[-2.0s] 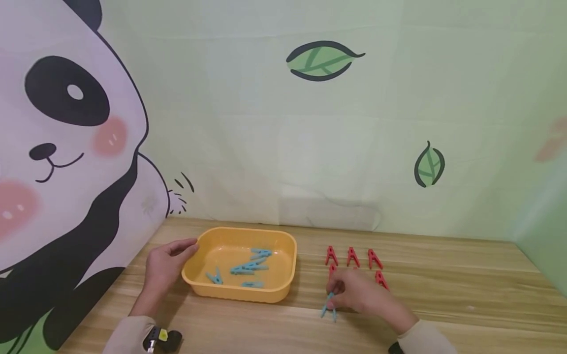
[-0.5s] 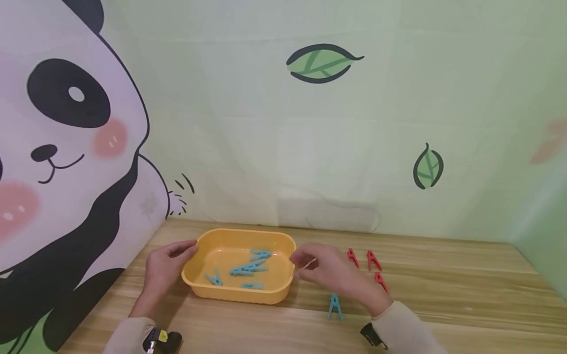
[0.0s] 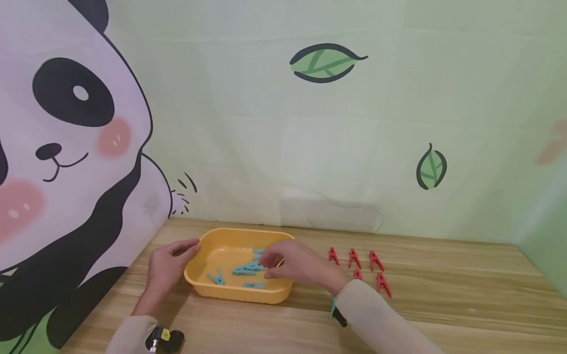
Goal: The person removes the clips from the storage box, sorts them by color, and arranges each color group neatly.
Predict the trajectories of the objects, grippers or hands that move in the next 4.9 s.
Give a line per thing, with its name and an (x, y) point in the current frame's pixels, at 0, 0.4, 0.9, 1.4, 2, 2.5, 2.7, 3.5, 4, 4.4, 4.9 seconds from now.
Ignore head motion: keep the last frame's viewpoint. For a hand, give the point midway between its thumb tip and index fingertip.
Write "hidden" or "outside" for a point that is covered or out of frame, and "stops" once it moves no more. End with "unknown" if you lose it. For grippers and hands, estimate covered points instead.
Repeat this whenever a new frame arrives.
blue plastic clip: (254, 285) (254, 285) (251, 284) (250, 276) (280, 260) (318, 266) (331, 271) (363, 303) (369, 307) (367, 308) (364, 308)
right hand: (261, 265) (255, 273) (255, 273) (255, 267) (279, 252) (315, 257) (326, 261) (354, 289) (358, 292) stops

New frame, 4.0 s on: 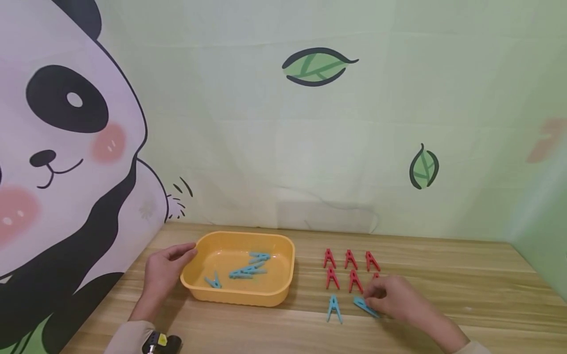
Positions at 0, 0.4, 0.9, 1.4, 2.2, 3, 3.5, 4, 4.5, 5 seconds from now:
right hand: (354, 292) (355, 295) (352, 296) (351, 296) (348, 281) (282, 254) (256, 255) (250, 258) stops

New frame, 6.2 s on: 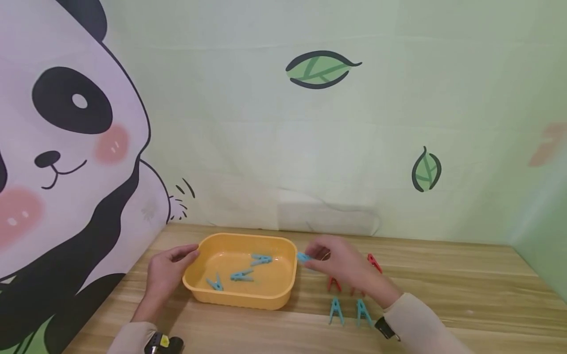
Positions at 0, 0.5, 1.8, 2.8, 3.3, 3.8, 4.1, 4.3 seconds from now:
blue plastic clip: (305, 259) (342, 272) (386, 310) stops
right hand: (299, 254) (333, 266) (373, 300) (372, 297) (366, 282) (328, 259) (301, 252) (287, 249)

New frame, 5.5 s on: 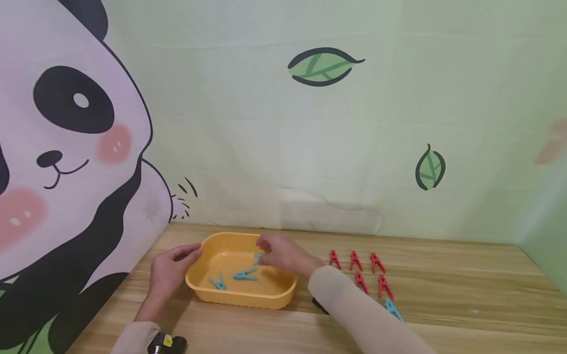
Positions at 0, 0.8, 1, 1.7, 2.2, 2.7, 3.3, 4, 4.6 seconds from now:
blue plastic clip: (260, 258) (259, 265) (258, 266) (265, 262) (294, 283) (318, 313) (335, 342) stops
right hand: (257, 248) (259, 258) (258, 258) (264, 256) (291, 276) (311, 302) (326, 334) (328, 330) (329, 330)

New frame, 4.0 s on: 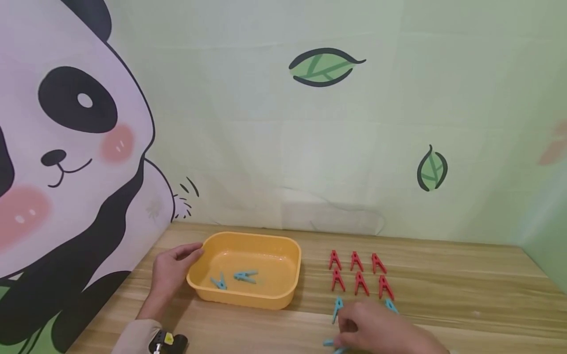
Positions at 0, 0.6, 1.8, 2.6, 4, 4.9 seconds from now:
right hand: (328, 330) (329, 330) (325, 324) (321, 288) (243, 263) (244, 269)

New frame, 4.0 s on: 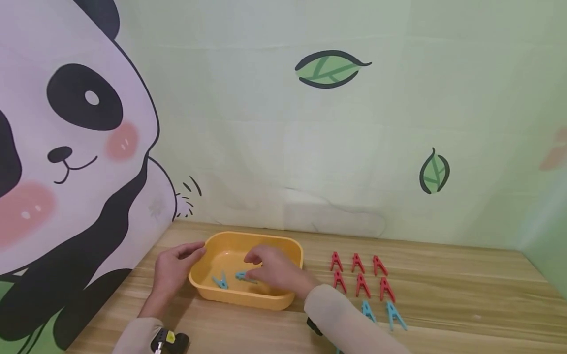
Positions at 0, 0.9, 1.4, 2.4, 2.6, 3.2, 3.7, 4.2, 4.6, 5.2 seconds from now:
blue plastic clip: (243, 276) (244, 275) (248, 258) (307, 277) (325, 288) (361, 324) (372, 342) stops
right hand: (245, 263) (246, 269) (248, 253) (301, 272) (317, 281) (351, 317) (360, 332) stops

